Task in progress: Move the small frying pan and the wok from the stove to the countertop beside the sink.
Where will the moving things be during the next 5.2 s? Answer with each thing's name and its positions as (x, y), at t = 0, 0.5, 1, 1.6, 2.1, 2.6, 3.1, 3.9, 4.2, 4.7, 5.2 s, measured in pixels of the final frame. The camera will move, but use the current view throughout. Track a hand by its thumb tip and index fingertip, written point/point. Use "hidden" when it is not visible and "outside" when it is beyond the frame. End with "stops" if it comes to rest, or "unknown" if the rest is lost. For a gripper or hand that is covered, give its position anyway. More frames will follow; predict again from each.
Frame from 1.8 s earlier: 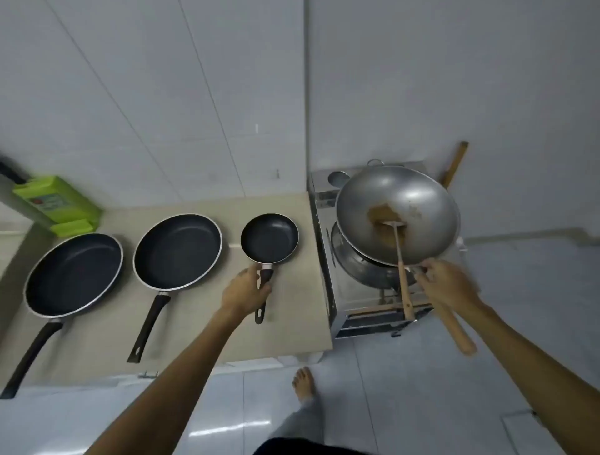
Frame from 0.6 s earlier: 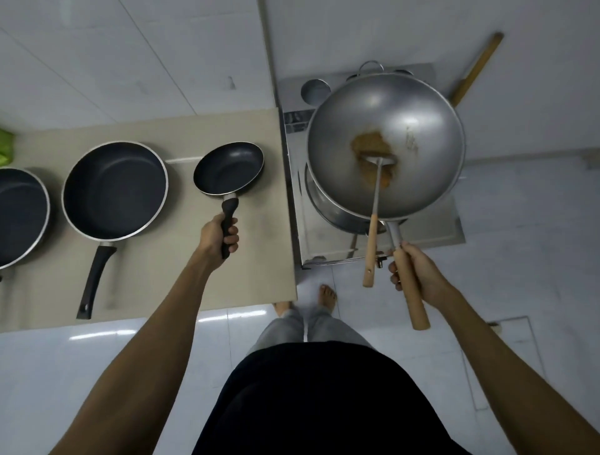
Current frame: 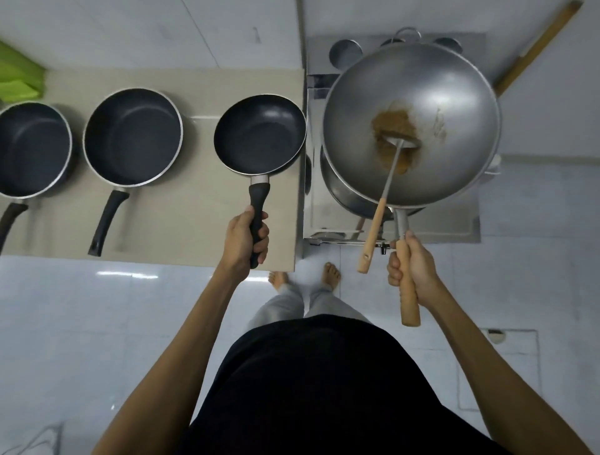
small black frying pan: (260, 135) (167, 162) outside outside outside outside outside outside outside outside outside
steel wok with spatula: (411, 125) (353, 132) (117, 158) outside outside outside outside outside outside outside outside
left hand: (250, 208)/(264, 219) (181, 235)/(199, 242) outside outside outside outside outside outside outside outside outside
right hand: (405, 234)/(389, 250) (369, 243)/(354, 264) (163, 265)/(160, 291) outside outside outside outside outside outside outside outside

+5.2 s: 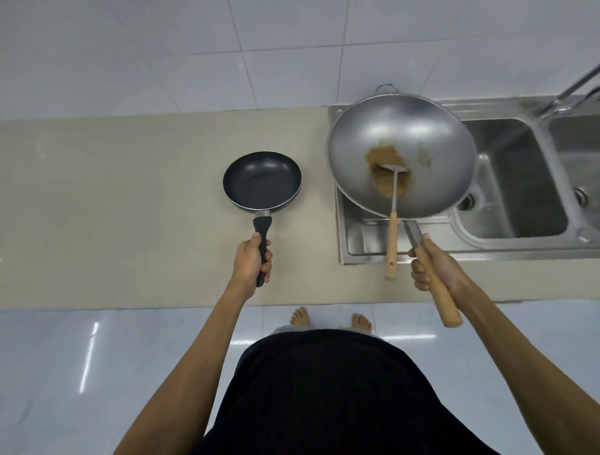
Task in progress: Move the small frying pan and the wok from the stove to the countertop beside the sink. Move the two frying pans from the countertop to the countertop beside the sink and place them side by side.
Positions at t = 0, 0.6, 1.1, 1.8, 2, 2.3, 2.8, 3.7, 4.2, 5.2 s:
small black frying pan: (262, 181) (263, 162) (264, 163) (296, 172) stops
left hand: (255, 235)/(269, 247) (259, 221)/(268, 230) (269, 231)/(254, 225) (526, 265)/(508, 230) outside outside outside outside outside outside
right hand: (421, 234)/(409, 257) (395, 239)/(387, 258) (387, 262)/(400, 257) (564, 309)/(573, 300) outside outside outside outside outside outside

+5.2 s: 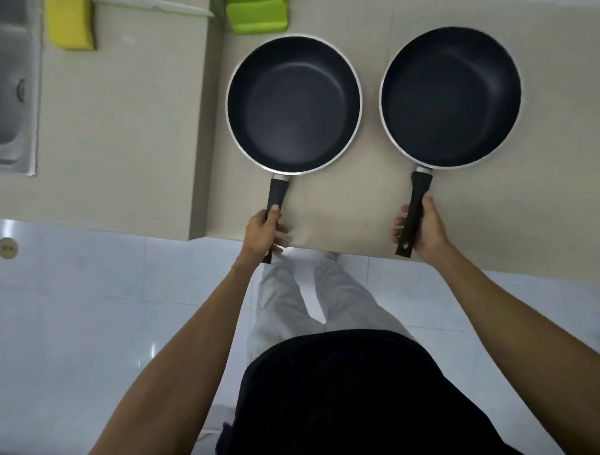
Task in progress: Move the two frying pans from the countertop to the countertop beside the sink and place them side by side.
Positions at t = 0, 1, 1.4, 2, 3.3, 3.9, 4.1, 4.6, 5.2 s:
large black frying pan: (293, 105) (288, 96) (128, 80) outside outside outside outside outside outside
large black frying pan: (450, 98) (466, 93) (375, 64) outside outside outside outside outside outside
left hand: (276, 207)/(280, 221) (270, 216)/(285, 239) (149, 245)/(177, 270) outside outside outside outside outside outside
right hand: (428, 192)/(402, 213) (453, 201)/(434, 231) (369, 211)/(352, 247) (50, 270)/(66, 304) outside outside outside outside outside

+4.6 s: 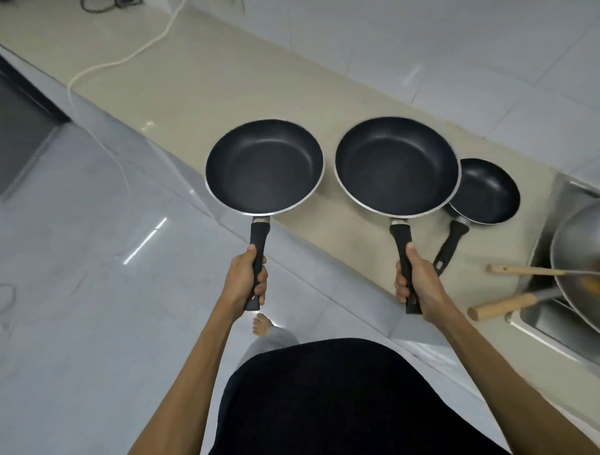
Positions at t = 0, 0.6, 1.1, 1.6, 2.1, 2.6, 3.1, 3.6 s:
large black frying pan: (264, 167) (249, 139) (271, 112) (296, 97) (302, 94) (304, 96) (308, 99) (309, 104)
large black frying pan: (397, 167) (372, 166) (383, 137) (398, 125) stops
left hand: (253, 246)/(264, 266) (217, 204)/(221, 224) (235, 171)/(238, 188) (260, 150)/(260, 167) (265, 145)/(265, 163) (267, 146)/(267, 162) (276, 155)/(272, 169) (279, 166)/(272, 173)
right hand: (409, 244)/(401, 271) (363, 237)/(348, 260) (369, 197)/(354, 215) (383, 183)/(368, 200) (379, 183)/(364, 203) (381, 180)/(365, 203) (381, 179)/(364, 201) (359, 191)/(362, 202)

